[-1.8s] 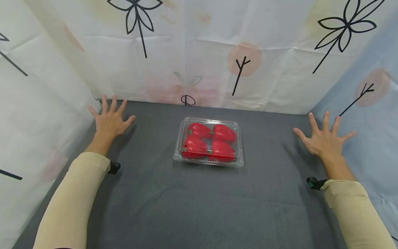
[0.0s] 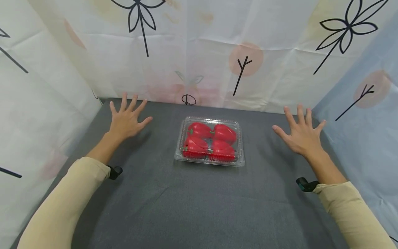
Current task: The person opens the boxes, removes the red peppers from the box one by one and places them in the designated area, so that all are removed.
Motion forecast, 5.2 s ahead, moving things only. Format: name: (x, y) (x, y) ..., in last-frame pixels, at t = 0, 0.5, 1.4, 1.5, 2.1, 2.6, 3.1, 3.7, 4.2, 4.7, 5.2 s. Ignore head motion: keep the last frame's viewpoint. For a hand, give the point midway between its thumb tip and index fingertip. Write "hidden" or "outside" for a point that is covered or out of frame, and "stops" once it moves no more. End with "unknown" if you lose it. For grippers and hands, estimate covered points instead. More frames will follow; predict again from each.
left hand: (147, 108) (158, 115) (176, 131) (178, 133) (179, 136) (178, 139) (177, 139) (175, 144) stops
right hand: (281, 115) (262, 119) (227, 143) (224, 147) (210, 161) (203, 163) (198, 165) (192, 164) (188, 162) (185, 160) (185, 159)

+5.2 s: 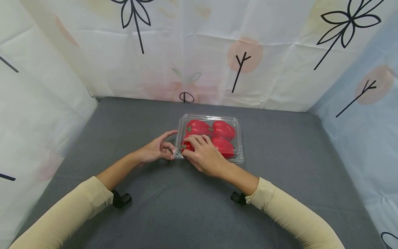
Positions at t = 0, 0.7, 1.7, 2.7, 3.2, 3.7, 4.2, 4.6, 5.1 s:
right hand: (183, 158) (183, 159) (187, 157) (185, 158) (193, 151) (213, 148) (227, 146) (228, 147) (233, 146)

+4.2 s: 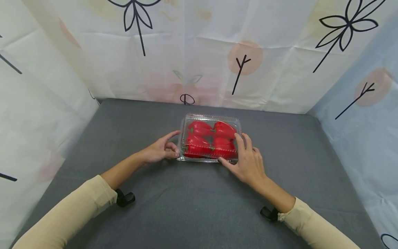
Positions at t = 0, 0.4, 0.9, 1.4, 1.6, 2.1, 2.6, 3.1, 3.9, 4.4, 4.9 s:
clear plastic clamshell box: (210, 138) (211, 139) (211, 139) (209, 140) (209, 140) (210, 139) (211, 137) (212, 131) stops
right hand: (227, 147) (229, 148) (233, 148) (236, 150) (236, 148) (238, 139) (245, 120) (249, 107) (241, 110) (241, 113) (242, 115)

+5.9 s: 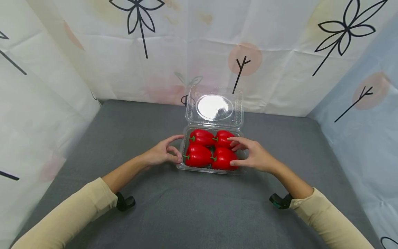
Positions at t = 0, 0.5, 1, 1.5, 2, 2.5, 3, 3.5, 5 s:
red bell pepper: (225, 158) (225, 158) (226, 159) (227, 159) (228, 158) (231, 154) (251, 136) (277, 129) (286, 136)
right hand: (229, 152) (227, 157) (226, 158) (226, 159) (227, 157) (232, 151) (253, 133) (281, 125) (276, 123)

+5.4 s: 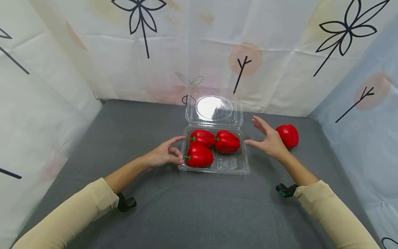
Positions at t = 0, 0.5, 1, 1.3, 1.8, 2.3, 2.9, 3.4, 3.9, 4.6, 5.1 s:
red bell pepper: (228, 142) (228, 142) (228, 142) (227, 141) (228, 142) (229, 134) (244, 126) (259, 122) (264, 127) (264, 134) (264, 134)
right hand: (249, 130) (232, 136) (227, 137) (227, 137) (227, 138) (229, 131) (244, 123) (260, 118) (265, 123) (264, 130) (263, 129)

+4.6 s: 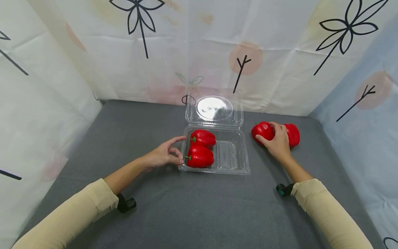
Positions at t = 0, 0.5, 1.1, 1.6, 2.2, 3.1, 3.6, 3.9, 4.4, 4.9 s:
red bell pepper: (200, 157) (200, 157) (200, 157) (200, 157) (200, 157) (201, 156) (202, 156) (206, 156) (223, 149) (244, 144)
right hand: (264, 130) (264, 128) (237, 130) (214, 150) (204, 157) (202, 157) (203, 156) (208, 155) (226, 149) (249, 145)

